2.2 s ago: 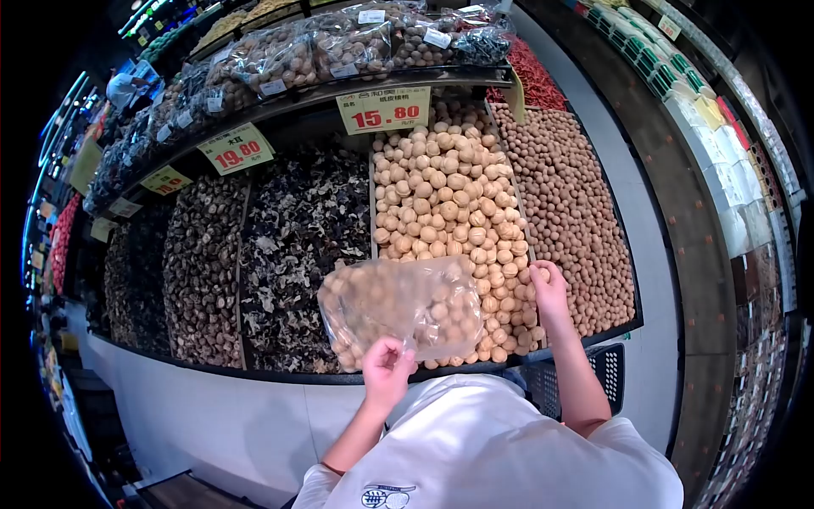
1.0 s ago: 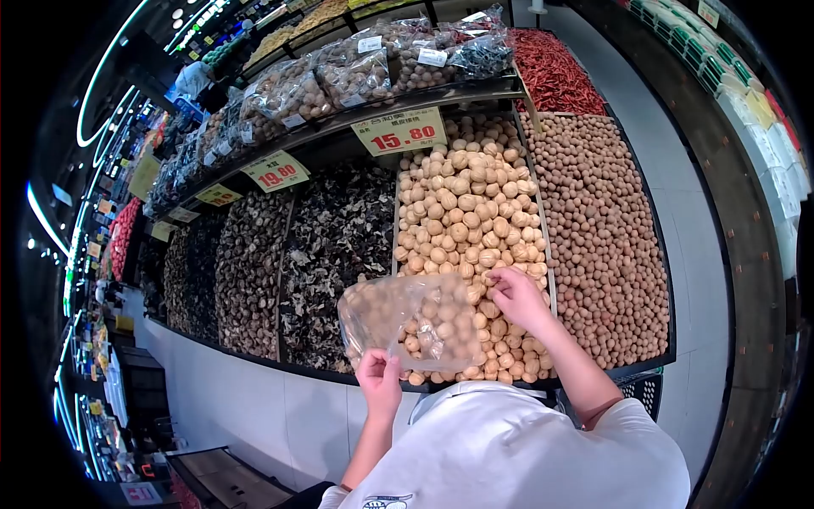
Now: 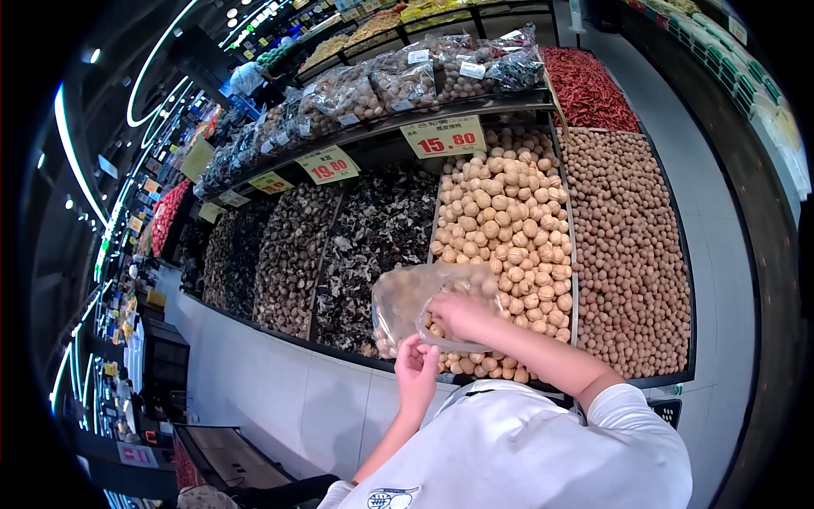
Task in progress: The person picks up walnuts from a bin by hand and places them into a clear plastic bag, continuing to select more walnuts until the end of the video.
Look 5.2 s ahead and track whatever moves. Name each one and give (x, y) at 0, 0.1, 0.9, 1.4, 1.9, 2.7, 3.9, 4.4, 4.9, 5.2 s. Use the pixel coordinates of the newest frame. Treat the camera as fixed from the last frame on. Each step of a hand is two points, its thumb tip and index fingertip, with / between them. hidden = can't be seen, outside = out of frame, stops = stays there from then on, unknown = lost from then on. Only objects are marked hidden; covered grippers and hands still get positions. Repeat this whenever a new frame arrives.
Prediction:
tan walnut: hidden hidden hidden hidden hidden (488, 311) (561, 289) hidden hidden hidden
tan walnut: hidden hidden hidden hidden hidden hidden hidden (540, 253) (578, 287) hidden
left hand: (434, 349)/(424, 337) (438, 354)/(429, 342) (469, 361)/(465, 367) (468, 364)/(467, 364) (471, 367)/(465, 369) (471, 364)/(471, 366) stops
right hand: (438, 320)/(430, 312) (433, 326)/(427, 319) (419, 325)/(411, 301) (431, 288)/(427, 284) (429, 293)/(430, 294) (499, 313)/(485, 313) (557, 292)/(555, 280) (535, 260)/(540, 241) (589, 271)/(579, 267) (560, 266)/(556, 257)

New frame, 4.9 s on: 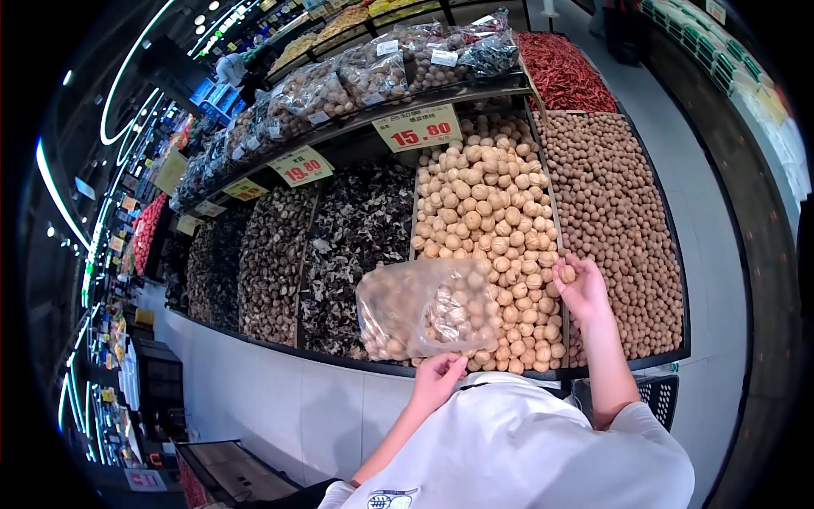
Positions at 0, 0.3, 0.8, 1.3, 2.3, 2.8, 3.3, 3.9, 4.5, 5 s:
clear plastic bag of walnuts: (426, 308) (425, 308) (426, 309) (423, 309) (410, 308) (402, 303) (394, 300) (388, 300) (391, 295) (392, 294)
tan walnut: hidden hidden hidden hidden hidden hidden hidden hidden (482, 240) (491, 220)
left hand: (463, 360)/(466, 364) (463, 360)/(466, 362) (466, 359)/(469, 363) (460, 345)/(456, 361) (441, 357)/(449, 372) (432, 350)/(441, 365) (422, 342)/(431, 360) (414, 337)/(420, 352) (397, 329)/(404, 347) (404, 326)/(412, 343)
right hand: (577, 257)/(567, 253) (547, 253)/(542, 244) (531, 280)/(533, 266) (481, 321)/(476, 314) (400, 289)/(384, 272) (397, 292)/(378, 273) (385, 289)/(369, 271) (386, 295)/(383, 278) (481, 252)/(483, 228) (483, 223)/(486, 209)

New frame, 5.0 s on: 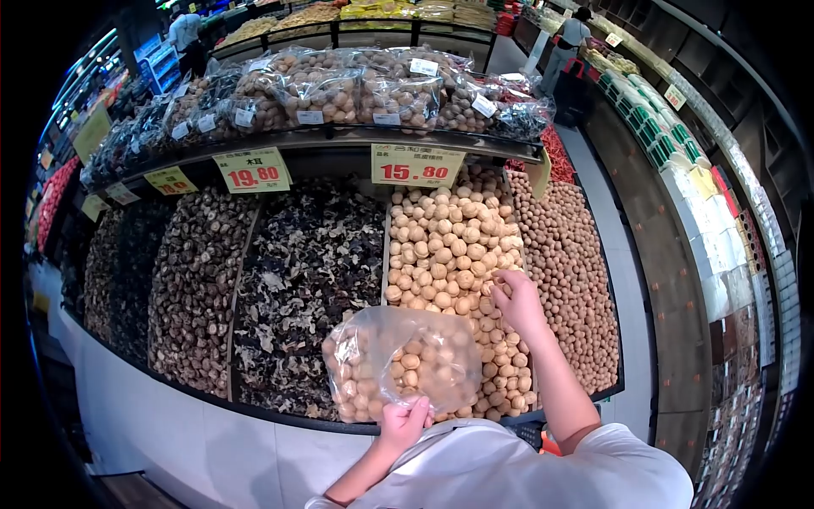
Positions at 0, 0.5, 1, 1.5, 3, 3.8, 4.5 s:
tan walnut: (502, 288) (506, 295) (514, 311) hidden hidden hidden hidden
left hand: (423, 398)/(431, 414) (422, 400)/(431, 416) (424, 407)/(430, 421) (436, 413)/(441, 424) (433, 413)/(437, 426) (426, 409)/(430, 424) (426, 409)/(431, 424)
right hand: (495, 289)/(498, 275) (498, 295)/(499, 284) (502, 314)/(504, 299) (428, 367)/(423, 358) (400, 382)/(400, 370) (399, 390)/(400, 376) (399, 393)/(394, 367)

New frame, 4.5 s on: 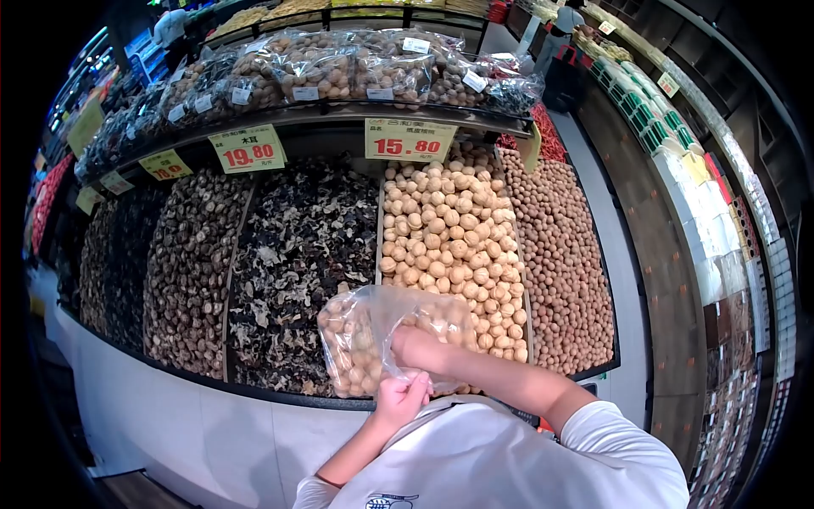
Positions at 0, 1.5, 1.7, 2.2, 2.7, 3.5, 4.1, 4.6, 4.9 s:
clear plastic bag of walnuts: (392, 338) (421, 345) (424, 344) (429, 344) (433, 340) (431, 339) (428, 342) (427, 348) (427, 354)
tan walnut: hidden hidden hidden hidden (510, 303) (513, 297) (521, 308) (523, 347) (414, 358)
left hand: (423, 375)/(429, 391) (412, 378)/(423, 397) (415, 378)/(426, 397) (420, 377)/(432, 394) (427, 373)/(437, 391) (428, 369)/(437, 387) (425, 378)/(435, 398) (431, 384)/(441, 402) (442, 395)/(449, 410)
right hand: (395, 363)/(389, 337) (481, 299)/(495, 275) (497, 300)/(514, 276) (500, 324)/(507, 300) (508, 314)/(513, 296) (509, 304)/(512, 285) (508, 306)/(511, 290) (505, 347)/(507, 331) (412, 364)/(401, 349)

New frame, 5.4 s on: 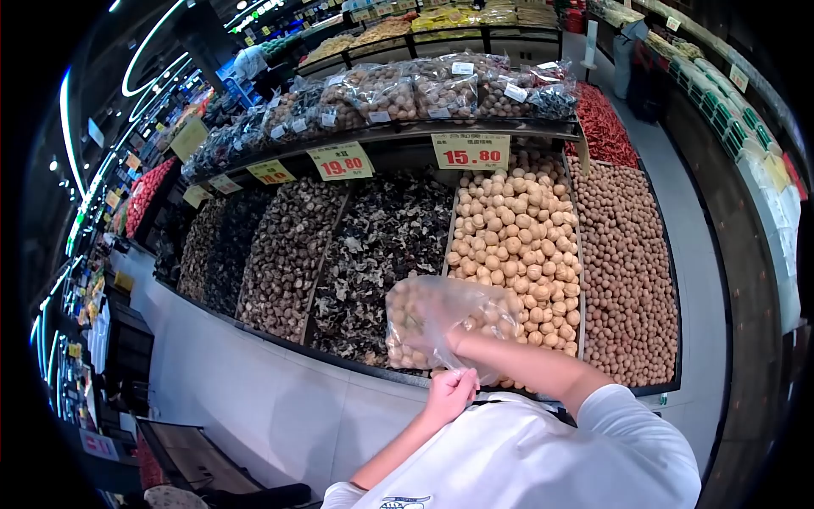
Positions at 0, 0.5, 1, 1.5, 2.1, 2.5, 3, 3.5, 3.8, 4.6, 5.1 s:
tan walnut: hidden hidden hidden (502, 324) (521, 277) (541, 297) hidden hidden hidden hidden hidden
left hand: (473, 372)/(476, 389) (473, 367)/(475, 384) (466, 361)/(469, 378) (455, 353)/(460, 372) stops
right hand: (403, 322)/(408, 301) (403, 333)/(407, 318) (415, 314)/(410, 312) (483, 329)/(487, 316) (513, 280)/(518, 269) (529, 301)/(535, 289) (529, 310)/(540, 298) (537, 267)/(539, 265) (569, 276)/(568, 266) (519, 294)/(522, 279) (520, 328)/(521, 321)

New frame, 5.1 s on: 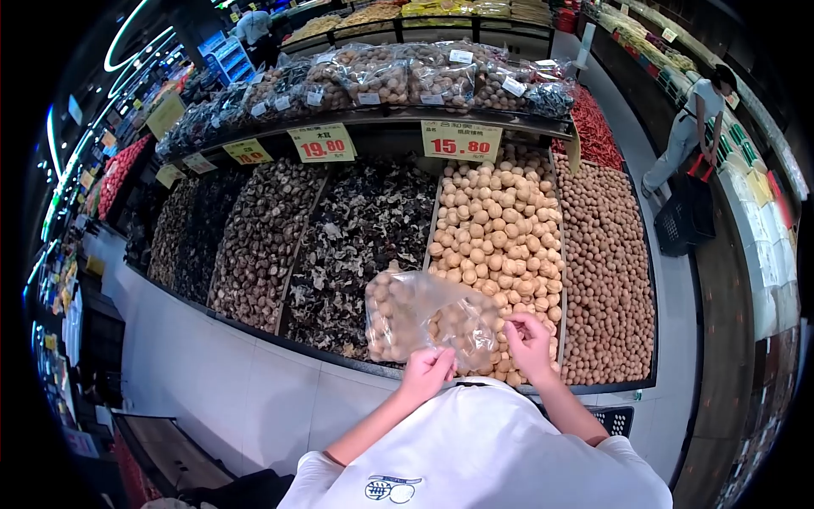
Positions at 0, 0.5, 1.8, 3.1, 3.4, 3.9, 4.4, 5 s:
clear plastic bag of walnuts: (429, 319) (417, 322) (398, 324) (399, 327) (415, 328) (432, 328) (441, 327) (450, 323)
tan walnut: hidden hidden hidden (433, 329) (524, 328) (547, 324) (571, 324) (550, 268)
left hand: (450, 351)/(453, 369) (450, 361)/(451, 377) (444, 382)/(441, 395) (442, 385)/(441, 401) (447, 379)/(447, 396) (451, 373)/(452, 391) (453, 370)/(455, 388) (459, 361)/(464, 380)
right hand: (508, 324)/(508, 317) (438, 337)/(435, 329) (377, 337)/(372, 337) (437, 337)/(436, 320) (528, 331)/(526, 321) (544, 329)/(548, 322) (560, 315)/(563, 313) (542, 268)/(546, 263)

